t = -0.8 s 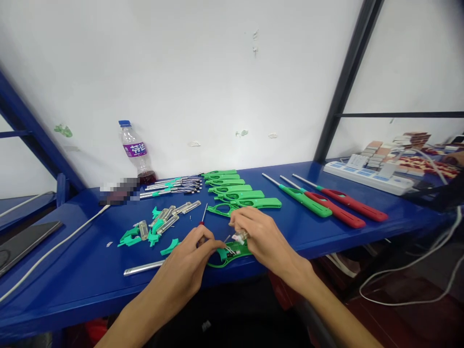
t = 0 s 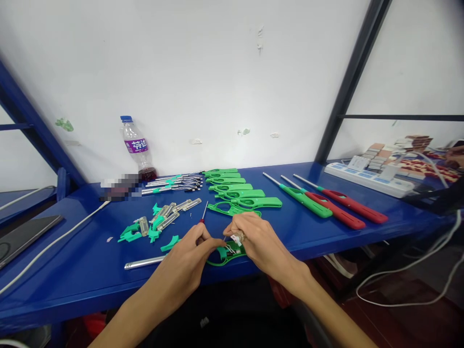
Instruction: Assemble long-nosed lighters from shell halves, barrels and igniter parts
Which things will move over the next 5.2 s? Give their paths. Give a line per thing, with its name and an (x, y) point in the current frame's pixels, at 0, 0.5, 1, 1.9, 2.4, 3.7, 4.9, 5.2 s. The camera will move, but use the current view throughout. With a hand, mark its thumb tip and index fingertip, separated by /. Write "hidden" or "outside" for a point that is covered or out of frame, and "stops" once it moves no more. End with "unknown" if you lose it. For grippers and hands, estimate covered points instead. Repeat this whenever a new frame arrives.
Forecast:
clear gas tank with white valve: (239, 238) (241, 239) (247, 242) (260, 221) (250, 223) (248, 230) (243, 231) (243, 233)
left hand: (205, 246)/(227, 246) (207, 245)/(227, 245) (201, 233)/(212, 230) (227, 232)/(231, 232) (226, 229)/(231, 233) (229, 232)/(235, 238) (222, 230)/(234, 219) (223, 231)/(236, 222)
right hand: (236, 228)/(232, 242) (237, 227)/(235, 242) (236, 231)/(242, 247) (240, 221)/(255, 223) (243, 227)/(241, 229) (242, 229)/(237, 230) stops

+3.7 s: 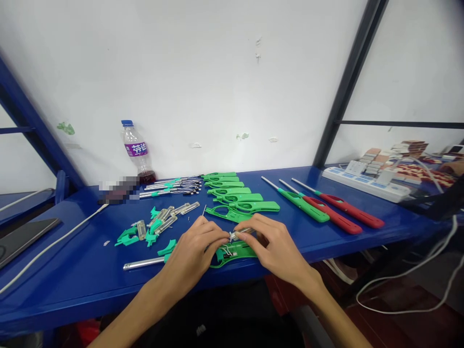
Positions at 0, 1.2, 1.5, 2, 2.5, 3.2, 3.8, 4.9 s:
left hand: (226, 236)/(232, 242) (219, 234)/(231, 223) (220, 234)/(233, 226) (219, 236)/(234, 227) (218, 236)/(234, 228) (223, 235)/(228, 240) (223, 236)/(228, 243) (205, 245)/(214, 236)

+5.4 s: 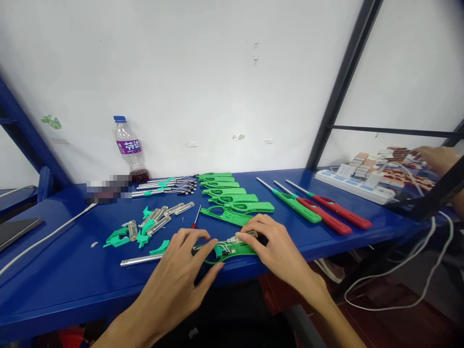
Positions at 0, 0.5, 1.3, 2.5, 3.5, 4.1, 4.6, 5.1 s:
clear gas tank with white valve: (244, 237) (240, 244) (244, 243) (241, 245) stops
left hand: (216, 260)/(221, 243) (217, 261)/(222, 246) (218, 260)/(232, 247) (218, 260)/(228, 247) (216, 260)/(231, 248) (217, 260)/(229, 250) (215, 263)/(224, 247) (201, 255)/(214, 252)
right hand: (239, 233)/(239, 238) (239, 242)/(234, 241) (239, 246)/(235, 241) (241, 242)/(242, 245) (247, 238)/(236, 243) (246, 239)/(237, 246) (258, 222)/(245, 217) (249, 230)/(241, 227)

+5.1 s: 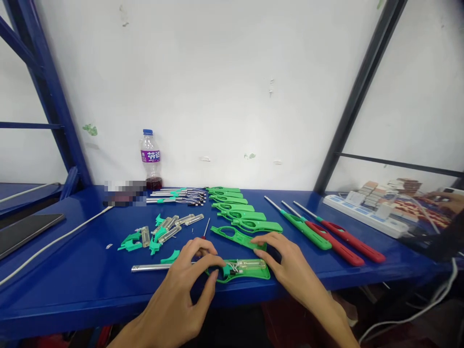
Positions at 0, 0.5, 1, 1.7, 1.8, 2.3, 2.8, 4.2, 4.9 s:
green lighter shell half: (240, 238) (244, 235) (242, 253) (235, 265) (235, 266) stops
left hand: (213, 269)/(225, 267) (201, 260)/(216, 262) (196, 264)/(214, 249) (198, 260)/(206, 261) (198, 261)/(206, 261) (198, 263)/(207, 264) (200, 265)/(207, 265) (196, 266)/(204, 274) (190, 267)/(207, 270)
right hand: (258, 249)/(250, 244) (268, 234)/(267, 242) (267, 237)/(263, 246) (250, 267)/(244, 257) (250, 269)/(244, 257) (251, 271)/(244, 257) (252, 269)/(244, 255) (251, 273)/(242, 256) (234, 273)/(226, 259)

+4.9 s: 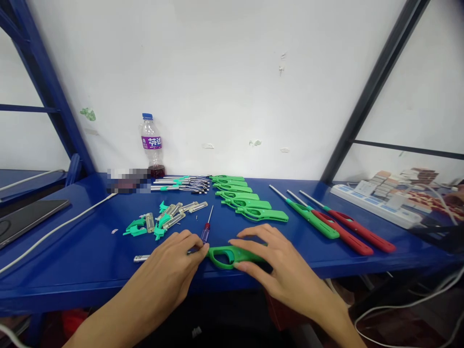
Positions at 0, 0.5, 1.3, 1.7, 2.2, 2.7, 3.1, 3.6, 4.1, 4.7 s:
green lighter body with metal barrel: (223, 260) (221, 258) (218, 256) (216, 253) (217, 254) (215, 257) (215, 256) (200, 234) (208, 244) (206, 246)
green lighter shell half: (238, 254) (226, 255) (222, 253) (224, 249) (224, 250) (219, 253) (218, 252) (211, 229) (218, 239) (217, 241)
left hand: (195, 253)/(211, 255) (196, 254)/(211, 259) (201, 253)/(207, 254) (198, 250)/(206, 252) (200, 254)/(206, 251) (203, 257)/(208, 253) (208, 257)/(216, 246) (179, 236)/(191, 227) (195, 248)/(203, 230) (189, 246)/(199, 240)
right hand: (240, 259)/(232, 246) (223, 233)/(233, 250) (221, 236)/(229, 245) (211, 258)/(218, 248) (215, 254)/(227, 254) (213, 258)/(223, 256) (217, 253)/(224, 259) (218, 241)/(217, 227) (220, 246)/(220, 239) (219, 247)/(218, 240)

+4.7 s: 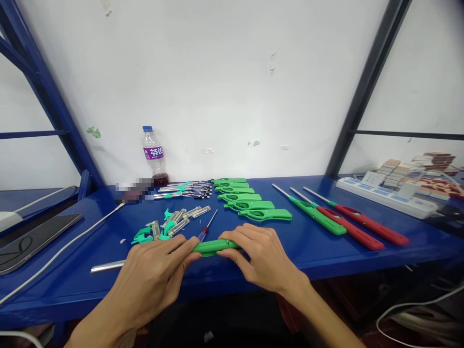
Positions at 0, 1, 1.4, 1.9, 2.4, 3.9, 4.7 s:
green lighter body with metal barrel: (209, 250) (217, 261) (218, 263) (217, 265) (216, 263) (218, 265) (224, 262)
green lighter shell half: (219, 245) (229, 256) (231, 256) (231, 256) (235, 241) (232, 241) (236, 227)
left hand: (192, 252)/(201, 245) (207, 264)/(215, 248) (198, 257)/(206, 246) (197, 258)/(203, 259) (197, 259)/(202, 258) (181, 266)/(206, 266) (198, 261)/(207, 265)
right hand: (221, 250)/(221, 244) (213, 280)/(219, 252) (217, 277)/(223, 255) (217, 272)/(223, 257) (224, 252)/(227, 239) (221, 252)/(226, 237) (237, 230)/(234, 229)

